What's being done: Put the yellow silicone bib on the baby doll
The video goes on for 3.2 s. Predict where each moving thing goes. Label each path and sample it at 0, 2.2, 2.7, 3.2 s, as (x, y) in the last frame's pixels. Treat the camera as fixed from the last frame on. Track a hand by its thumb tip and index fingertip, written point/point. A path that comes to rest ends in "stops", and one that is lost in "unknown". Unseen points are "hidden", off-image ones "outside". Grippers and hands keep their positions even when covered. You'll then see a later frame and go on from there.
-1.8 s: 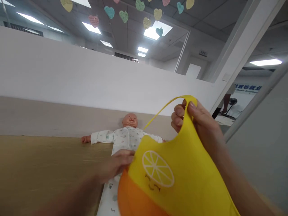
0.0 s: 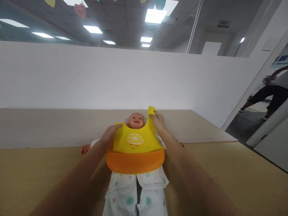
yellow silicone bib with orange pocket: (135, 147) (142, 147) (143, 148) (138, 151)
left hand: (125, 126)/(126, 126) (127, 125)/(129, 121) (129, 125)/(130, 123) (129, 129)/(131, 129)

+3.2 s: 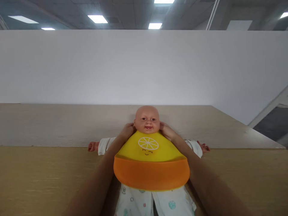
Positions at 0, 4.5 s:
left hand: (138, 129)/(140, 129) (137, 123)/(135, 125)

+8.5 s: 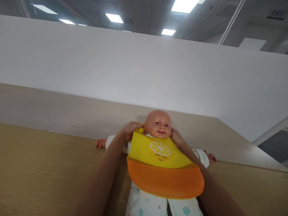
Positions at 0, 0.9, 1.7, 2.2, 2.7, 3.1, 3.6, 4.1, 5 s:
yellow silicone bib with orange pocket: (162, 163) (162, 164) (162, 162) (161, 162) (162, 162) (161, 162) (161, 162) (160, 161) (155, 157)
left hand: (146, 129)/(144, 131) (146, 131)/(138, 132) (146, 124)/(145, 127) (142, 125)/(141, 126) (143, 124)/(142, 124) (144, 127)/(142, 127) (145, 129)/(146, 128) (145, 129)/(146, 128) (147, 135)/(146, 134)

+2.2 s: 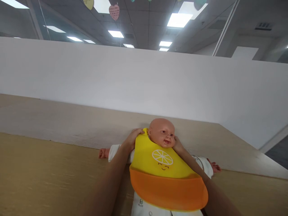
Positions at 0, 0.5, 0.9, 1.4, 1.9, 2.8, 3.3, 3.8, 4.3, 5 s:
yellow silicone bib with orange pocket: (164, 171) (165, 171) (164, 172) (163, 172) (162, 171) (157, 165) (159, 167) (158, 159) stops
left hand: (143, 134)/(143, 134) (145, 132)/(143, 133) (145, 135)/(143, 135) (147, 137)/(147, 136) (146, 137)/(147, 136) (148, 143)/(147, 142) (143, 161)/(144, 160) (145, 158)/(144, 159) (135, 173)/(135, 159) (136, 182)/(138, 165)

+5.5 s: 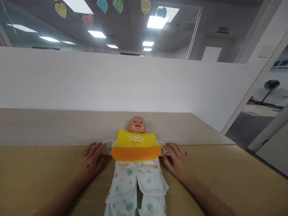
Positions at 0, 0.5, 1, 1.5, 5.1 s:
yellow silicone bib with orange pocket: (136, 146) (136, 146) (136, 146) (136, 146) outside
baby doll in white pajamas: (136, 167) (136, 167) (136, 167) (136, 167) outside
left hand: (102, 157)/(106, 146) (97, 152)/(102, 145) (103, 146)/(107, 141) (116, 123)/(127, 129) outside/(124, 191)
right hand: (166, 157)/(163, 148) (173, 152)/(167, 147) (164, 144)/(161, 137) (153, 126)/(148, 129) unknown

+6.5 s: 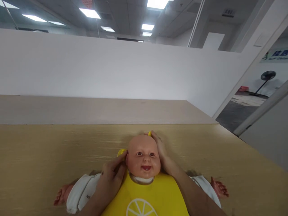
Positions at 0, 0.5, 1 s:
right hand: (152, 131)/(147, 135) (151, 133)/(147, 139) (151, 131)/(150, 141)

